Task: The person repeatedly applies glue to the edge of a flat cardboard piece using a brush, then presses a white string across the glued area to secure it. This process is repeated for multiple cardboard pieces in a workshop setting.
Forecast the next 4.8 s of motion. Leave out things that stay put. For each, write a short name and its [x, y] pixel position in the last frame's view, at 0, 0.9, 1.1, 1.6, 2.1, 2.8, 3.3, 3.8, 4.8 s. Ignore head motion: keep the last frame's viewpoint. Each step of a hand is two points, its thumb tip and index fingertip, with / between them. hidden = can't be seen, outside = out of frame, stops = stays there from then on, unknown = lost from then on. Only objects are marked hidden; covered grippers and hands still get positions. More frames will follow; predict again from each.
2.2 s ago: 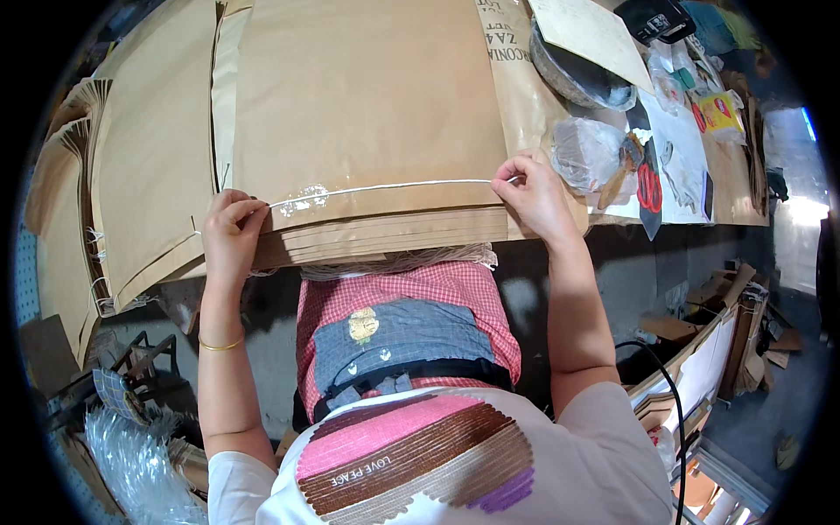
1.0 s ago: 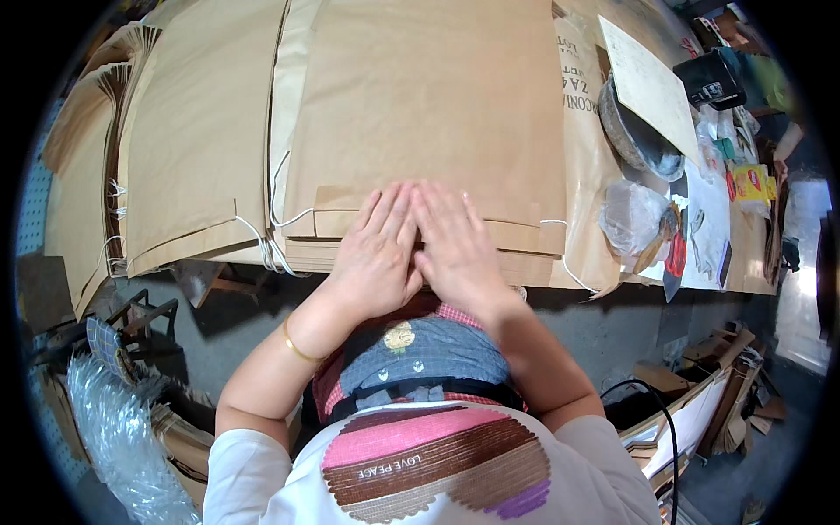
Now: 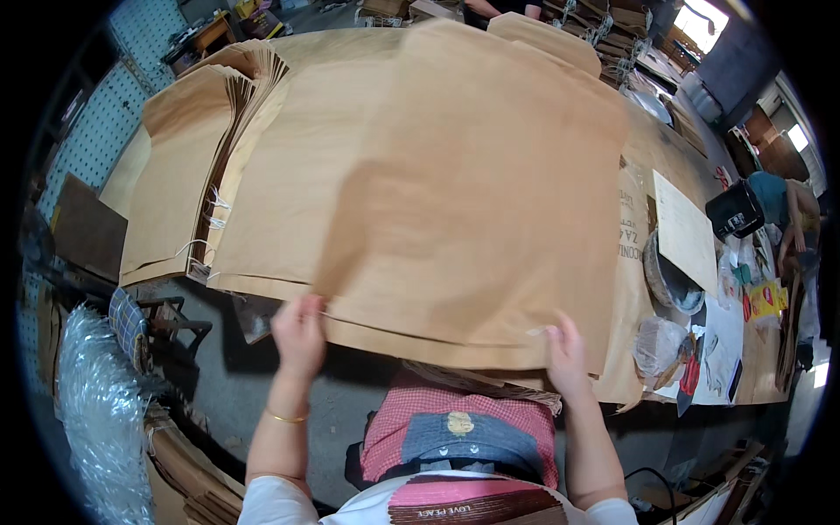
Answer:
wooden-handled glue brush: [675, 366] [679, 363] [675, 364] [547, 352] [568, 335] [676, 367] stops
flat brown paper bag: [472, 203] [346, 198] stops
white string: [538, 331] [362, 291] stops
white string: hidden hidden [447, 384] [450, 387] [451, 368] [479, 388] [515, 378] [514, 331] [562, 345]
left hand: [316, 296]/[318, 303] [317, 306]/[311, 299] [431, 397]/[429, 394] [424, 394]/[424, 388] [420, 355]/[424, 340] [433, 369]/[425, 368] [398, 343]/[403, 341] [420, 303]/[419, 298] [431, 299]/[423, 294]
right hand: [547, 330]/[548, 310] [670, 374]/[673, 349] [670, 380]/[675, 358] [557, 343]/[551, 343] [568, 319]/[572, 332] [673, 374]/[676, 359] [591, 399]/[585, 390] [595, 356]/[599, 355] [574, 336]/[581, 334]

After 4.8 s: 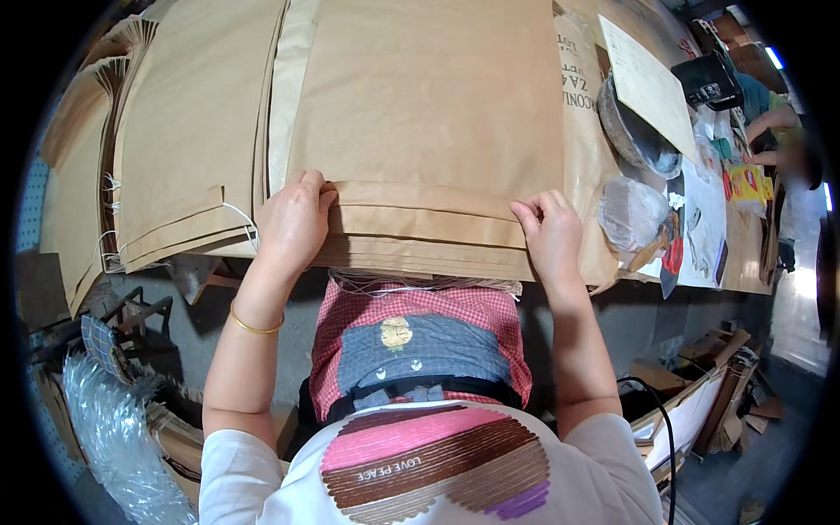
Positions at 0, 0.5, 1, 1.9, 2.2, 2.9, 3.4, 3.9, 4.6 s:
wooden-handled glue brush: [659, 241] [659, 241] [659, 241] [659, 241] [655, 245] [681, 156] [693, 158] [390, 209] [551, 210]
flat brown paper bag: [428, 105] [441, 98] [438, 65] [211, 99] stops
white string: [507, 218] [538, 224] [573, 247] [239, 221] stops
white string: hidden hidden hidden hidden hidden [381, 292] [389, 291] [375, 273] [351, 266]
left hand: [326, 192]/[318, 189] [350, 229]/[308, 170] [301, 204]/[305, 208] [152, 226]/[143, 219] [289, 204]/[269, 172] [348, 295]/[353, 286] [362, 301]/[365, 295] [324, 277]/[323, 266] [319, 264]/[321, 252]
right hand: [521, 205]/[531, 202] [511, 227]/[557, 193] [576, 246]/[576, 210] [482, 258]/[470, 244] [647, 267]/[651, 236] [682, 143]/[682, 160] [707, 145]/[702, 151] [389, 220]/[387, 202] [543, 203]/[557, 217]

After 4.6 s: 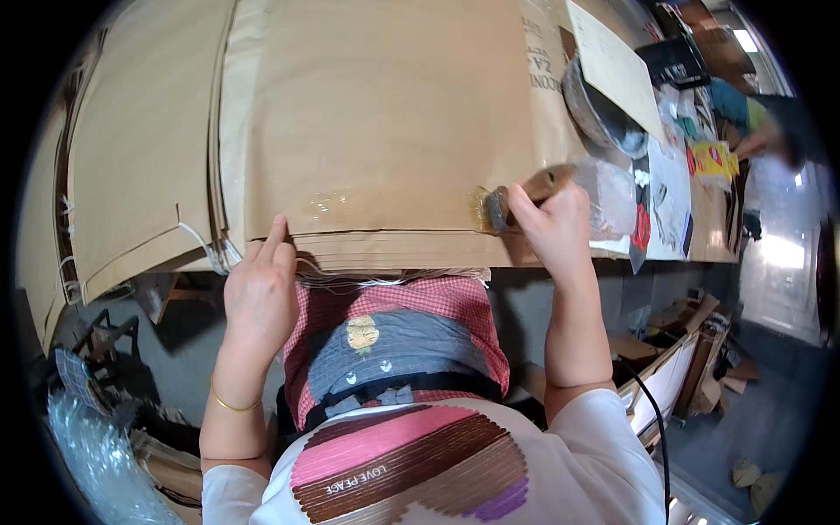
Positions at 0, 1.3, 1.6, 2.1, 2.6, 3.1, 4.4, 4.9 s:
wooden-handled glue brush: [522, 197] [628, 223] [628, 223] [628, 223] [628, 223] [628, 223] [628, 223] [644, 238]
flat brown paper bag: [391, 112] [391, 112] [391, 112] [400, 97] [396, 97] [405, 88] [139, 129] [139, 129]
white string: [315, 269] [410, 199] [410, 200] [417, 205] [189, 230] stops
left hand: [282, 270]/[283, 258] [277, 203]/[276, 198] [274, 205]/[272, 198] [294, 228]/[305, 205] [288, 192]/[277, 184] [314, 226]/[262, 171] [104, 267]/[101, 268] [342, 293]/[343, 287]
right hand: [514, 189]/[528, 203] [519, 207]/[520, 209] [520, 212]/[527, 213] [504, 213]/[514, 203] [492, 189]/[498, 178] [501, 204]/[536, 178] [488, 245]/[478, 235] [634, 240]/[643, 226]

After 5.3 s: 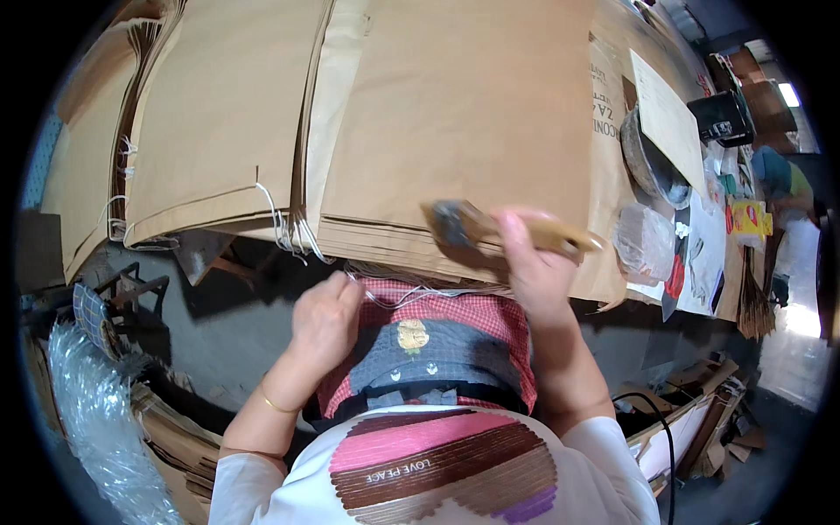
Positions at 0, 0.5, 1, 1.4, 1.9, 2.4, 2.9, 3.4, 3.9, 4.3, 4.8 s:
wooden-handled glue brush: [505, 231] [561, 221] [685, 241] [665, 264] stops
flat brown paper bag: [466, 112] [466, 112] [466, 112] [466, 112] [466, 112] [477, 115] [471, 110] [475, 108] [484, 105] [477, 92] [218, 77]
white string: [394, 299] [401, 273] [401, 268] [426, 344] [472, 208] [474, 212] [315, 257] [453, 244] [568, 237] [586, 269] [322, 189]
left hand: [358, 301]/[361, 294] [357, 251]/[361, 234] [358, 245]/[354, 243] [437, 345]/[436, 339] [352, 188]/[352, 183] [358, 201]/[369, 189] [369, 202]/[360, 189] [387, 187]/[378, 165] [381, 208]/[349, 157] [342, 197]/[339, 204] [127, 208]/[132, 215]
right hand: [505, 221]/[501, 224] [557, 205]/[562, 224] [683, 245]/[680, 234] [490, 337]/[485, 315] [570, 239]/[570, 237] [559, 247]/[573, 239] [548, 222]/[553, 224] [538, 208]/[549, 201] [557, 234]/[587, 215] [595, 261]/[595, 229] [343, 172]/[342, 145]

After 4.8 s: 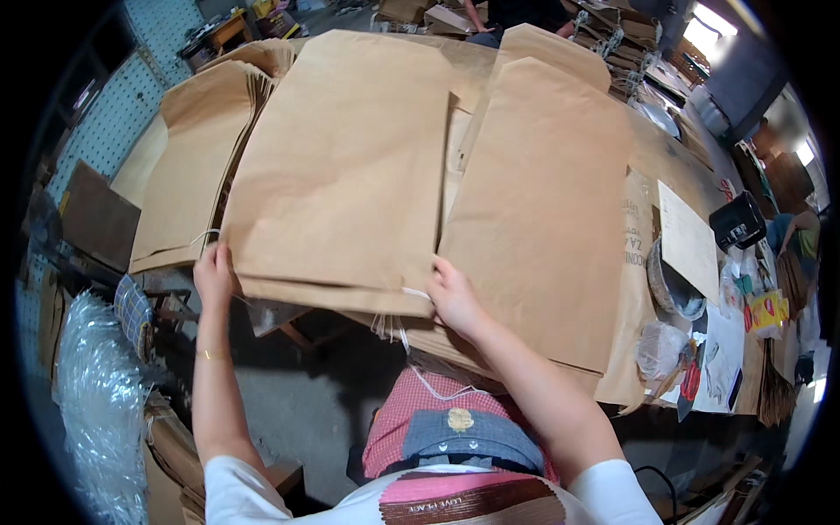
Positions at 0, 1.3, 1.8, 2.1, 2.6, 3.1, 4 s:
wooden-handled glue brush: [673, 370] [696, 296] [709, 298] [639, 332] [518, 325] [600, 347] [672, 375]
flat brown paper bag: [344, 171] [398, 192] stops
white string: [416, 293] [386, 286] stops
white string: hidden hidden [483, 389] [456, 371] [462, 360] [463, 359] [510, 413]
left hand: [229, 243]/[229, 250] [441, 380]/[447, 373] [440, 395]/[441, 394] [424, 376]/[432, 361] [428, 352]/[433, 344] [423, 349]/[428, 341] [464, 386]/[463, 381]
right hand: [431, 282]/[432, 259] [696, 291]/[696, 299] [712, 286]/[716, 298] [648, 331]/[651, 324] [503, 325]/[505, 316] [595, 340]/[599, 350] [521, 438]/[513, 435]

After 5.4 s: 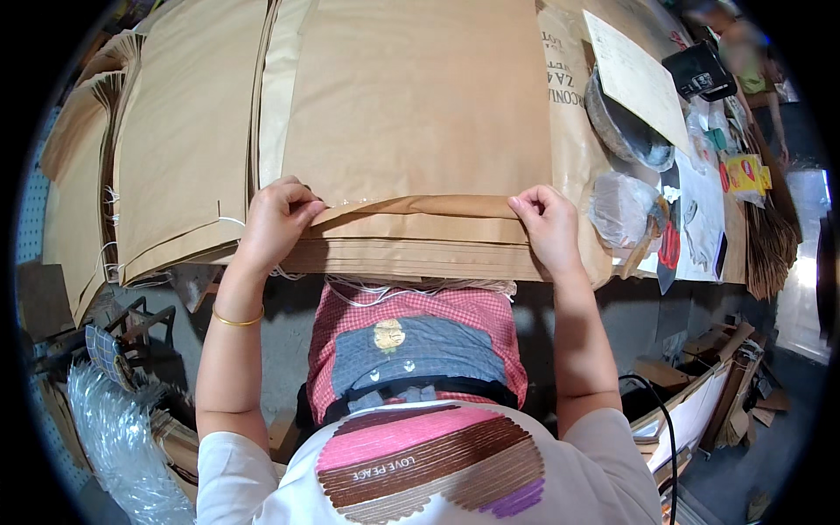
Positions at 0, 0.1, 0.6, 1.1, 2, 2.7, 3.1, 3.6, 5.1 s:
wooden-handled glue brush: [646, 239] [646, 239] [646, 239] [646, 239] [646, 239] [633, 248] [680, 179] [670, 149] [524, 203]
flat brown paper bag: [420, 112] [419, 115] [418, 111] [424, 96] [167, 113] [185, 109] stops
white string: [286, 274] [292, 276] [547, 214] [531, 216] [256, 197] [229, 228] stops
left hand: [323, 215]/[317, 205] [328, 214]/[321, 208] [357, 226]/[354, 185] [318, 209]/[295, 171] [112, 247]/[118, 255] [303, 207]/[274, 169] [293, 211]/[271, 175] [370, 283]/[375, 264] [310, 264]/[311, 250]
right hand: [513, 203]/[521, 205] [512, 201]/[523, 206] [451, 217]/[468, 176] [530, 217]/[555, 190] [263, 196]/[261, 179] [644, 253]/[647, 229] [671, 172]/[670, 177] [664, 142]/[663, 158] [514, 196]/[525, 209]

